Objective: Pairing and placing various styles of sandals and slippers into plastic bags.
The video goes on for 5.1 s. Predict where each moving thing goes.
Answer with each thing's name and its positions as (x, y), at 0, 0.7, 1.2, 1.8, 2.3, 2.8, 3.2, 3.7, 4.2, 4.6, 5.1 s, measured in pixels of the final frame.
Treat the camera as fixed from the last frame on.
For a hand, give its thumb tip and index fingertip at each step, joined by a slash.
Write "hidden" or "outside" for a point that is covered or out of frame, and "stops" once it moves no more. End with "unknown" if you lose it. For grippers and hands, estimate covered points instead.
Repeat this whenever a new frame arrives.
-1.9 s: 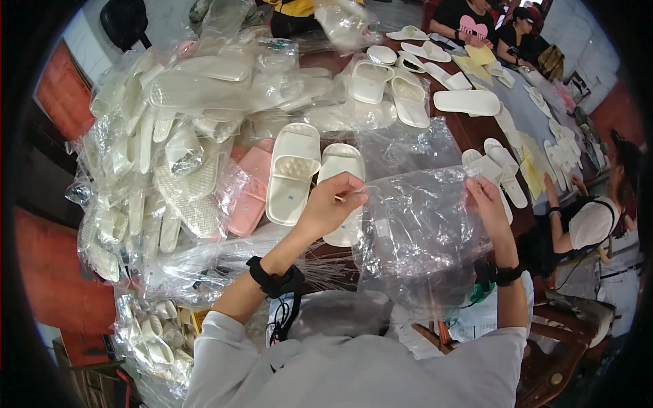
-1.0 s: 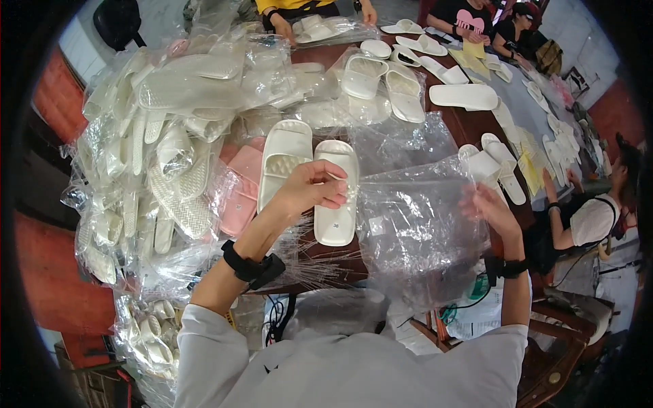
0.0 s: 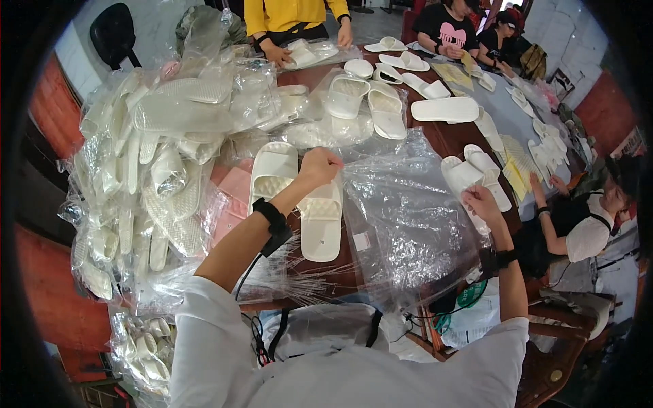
clear plastic bag: (410, 226) (402, 222) (401, 220) (403, 215) (398, 213) (407, 207) (396, 207) stops
white slide slipper, left foot: (271, 186) (271, 186) (271, 186) (271, 186) (271, 186) (270, 195) (272, 201) (269, 239) (267, 268) stops
white slide slipper, right foot: (321, 209) (321, 209) (321, 209) (321, 209) (321, 209) (321, 209) (321, 209) (331, 226) (319, 250) stops
left hand: (336, 167)/(340, 166) (331, 152)/(333, 150) (328, 152)/(331, 149) (330, 152)/(332, 149) (321, 157)/(320, 143) (297, 206)/(303, 157) (301, 208)/(305, 171) (308, 229)/(294, 189) (301, 257)/(288, 218) (303, 259)/(292, 218) (311, 266)/(318, 256)
right hand: (461, 195)/(463, 193) (371, 307)/(386, 295) (382, 309)/(396, 297) (382, 287)/(386, 284) (366, 281)/(379, 249) (370, 246)/(365, 219) (364, 247)/(363, 220) (372, 245)/(373, 217) (352, 275)/(352, 266) (334, 266)/(339, 261) (346, 265)/(348, 259)

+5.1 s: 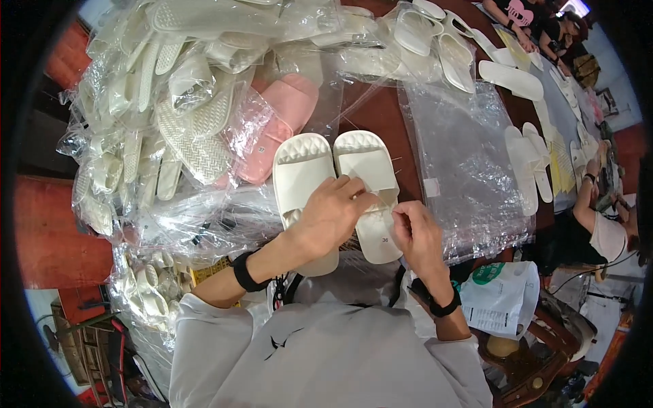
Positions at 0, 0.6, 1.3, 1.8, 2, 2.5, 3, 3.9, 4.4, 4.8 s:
white slide slipper, left foot: (305, 202) (305, 202) (305, 202) (305, 202) (308, 201) (339, 211) (502, 215) (521, 128) stops
white slide slipper, right foot: (369, 194) (368, 191) (368, 191) (369, 195) (369, 190) (385, 175) (537, 172) (547, 132) stops
left hand: (359, 212)/(371, 202) (374, 224)/(379, 216) (365, 245)/(375, 242) (294, 203)/(315, 181) (267, 203)/(290, 178) (262, 202)/(269, 176) (385, 253)/(403, 222) (385, 250)/(399, 206) (279, 205)/(278, 166) (254, 169)/(243, 127)
right hand: (396, 218)/(401, 212) (387, 235)/(391, 222) (384, 248)/(390, 243) (383, 229)/(396, 207) (342, 219)/(359, 189) (371, 209)/(374, 193) (532, 216)/(520, 211) (504, 158)/(509, 140) (327, 228)/(320, 196) (335, 199)/(334, 171)

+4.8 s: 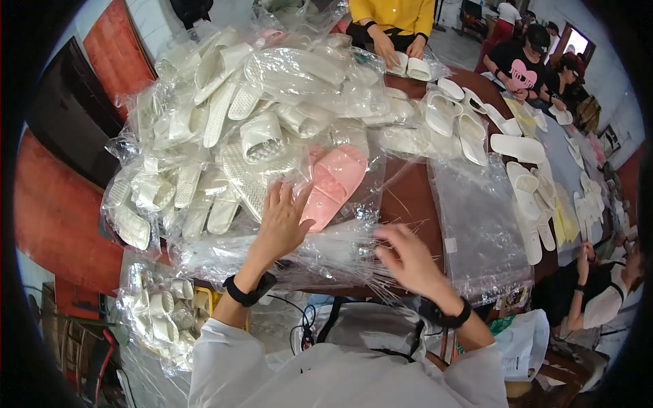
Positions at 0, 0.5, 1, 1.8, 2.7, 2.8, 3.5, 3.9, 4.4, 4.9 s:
pink slide slipper, left foot: (309, 184) (309, 184) (304, 177) (355, 191) (365, 245) (366, 245) (374, 241) (373, 242) (370, 240) (368, 240)
pink slide slipper, right foot: (333, 187) (333, 187) (330, 189) (401, 196) (407, 221) (407, 222) (411, 224) (411, 226) (407, 220) (405, 213)
clear plastic bag: (340, 189) (340, 189) (330, 192) (377, 208) (392, 246) (393, 248) (396, 244) (389, 244) (388, 236) (386, 234)
left hand: (310, 221)/(307, 183) (292, 207)/(296, 177) (291, 216)/(296, 182) (290, 227)/(292, 191) (347, 299)/(353, 269) (353, 307)/(359, 280) (380, 323)/(405, 291) (370, 307)/(392, 282) (342, 210)/(353, 179) (343, 201)/(344, 182)
right hand: (378, 252)/(379, 230) (361, 180)/(382, 182) (359, 185)/(370, 186) (444, 178)/(433, 178) (431, 207)/(428, 194) (431, 209)/(428, 195) (450, 307)/(454, 298) (450, 279)/(445, 276) (403, 263)/(407, 245) (391, 231)/(397, 209)

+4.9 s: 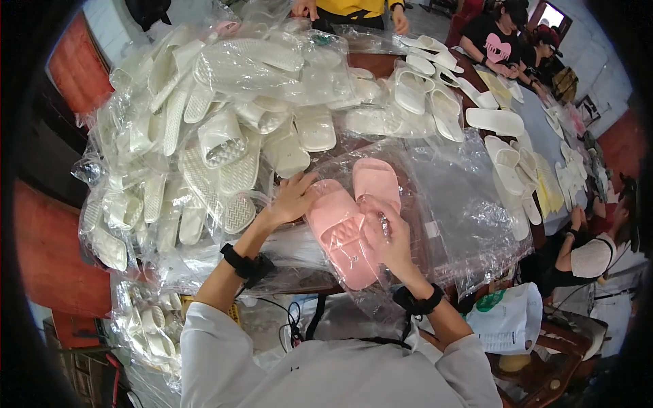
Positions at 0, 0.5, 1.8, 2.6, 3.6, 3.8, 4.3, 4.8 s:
pink slide slipper, left foot: (342, 234) (342, 232) (432, 298) (364, 252) (363, 242) (364, 242) (363, 241) (353, 243)
pink slide slipper, right foot: (379, 202) (375, 200) (436, 223) (384, 218) (382, 214) stops
clear plastic bag: (362, 222) (361, 222) (332, 203) (347, 210) stops
left hand: (313, 194)/(312, 174) (311, 179)/(307, 170) (294, 163)/(292, 151) (350, 260)/(361, 220) (355, 255)/(365, 222) (353, 256)/(365, 222) (348, 253)/(350, 219) (327, 234)/(324, 203)
right hand: (365, 222)/(369, 198) (355, 214)/(361, 194) (432, 257)/(440, 248) (413, 254)/(414, 244) (405, 249)/(410, 244) (401, 241)/(406, 236) (392, 243)/(399, 229) (371, 234)/(370, 221)

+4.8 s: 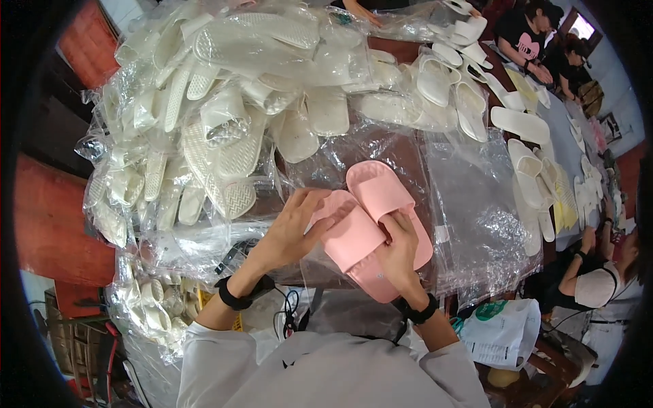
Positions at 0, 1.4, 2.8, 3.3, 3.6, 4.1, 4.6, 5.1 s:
pink slide slipper, left foot: (354, 243) (541, 195) (519, 174) stops
pink slide slipper, right foot: (391, 210) hidden (551, 178) stops
clear plastic bag: (357, 199) (357, 199) (362, 206) (370, 230) (396, 240) (412, 220) (445, 234) (450, 236)
left hand: (328, 227)/(328, 195) (357, 260)/(370, 232) (294, 168)/(293, 147) (308, 158)/(317, 147) (339, 164)/(348, 155) (354, 126)/(365, 122) (403, 136)/(409, 133) (403, 168)/(394, 150)
right hand: (377, 230)/(377, 217) (560, 188)/(561, 185) (430, 237)/(438, 228) (448, 281)/(457, 270) (473, 229)/(473, 224) (484, 236)/(477, 236) (510, 245)/(505, 257) (508, 231)/(505, 238)

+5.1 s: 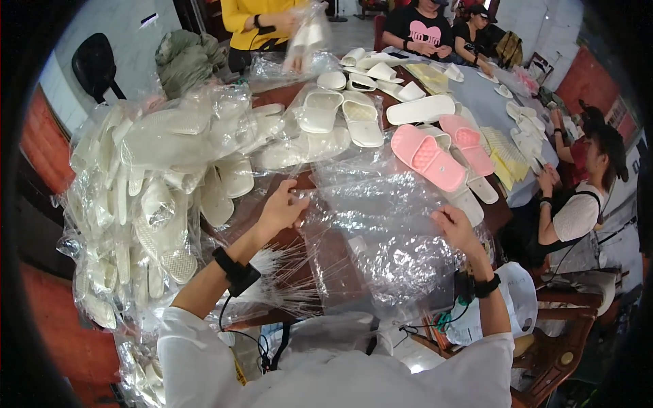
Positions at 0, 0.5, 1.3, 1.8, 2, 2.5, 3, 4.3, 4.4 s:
pink slide slipper, left foot: (428, 157) (428, 157) (428, 157) (421, 159) (421, 161) (429, 158) (452, 133) (413, 138) (413, 138)
clear plastic bag: (383, 243) (387, 249) (389, 240) (385, 234) (384, 230) (384, 230) (395, 223) (396, 216) (392, 217)
left hand: (308, 199)/(300, 187) (312, 212)/(308, 207) (394, 219)/(389, 193) (390, 211)/(380, 185) (389, 206)/(378, 181) (390, 202)/(378, 175) (394, 183)/(381, 158) (373, 230)/(359, 196) (382, 249)/(373, 212)
right hand: (435, 214)/(437, 222) (431, 205)/(435, 213) (431, 210)/(439, 215) (441, 173)/(452, 171) (442, 170)/(453, 162) (433, 149)/(440, 144) (464, 126)/(468, 127) (395, 242)/(402, 214) (399, 240)/(406, 214)

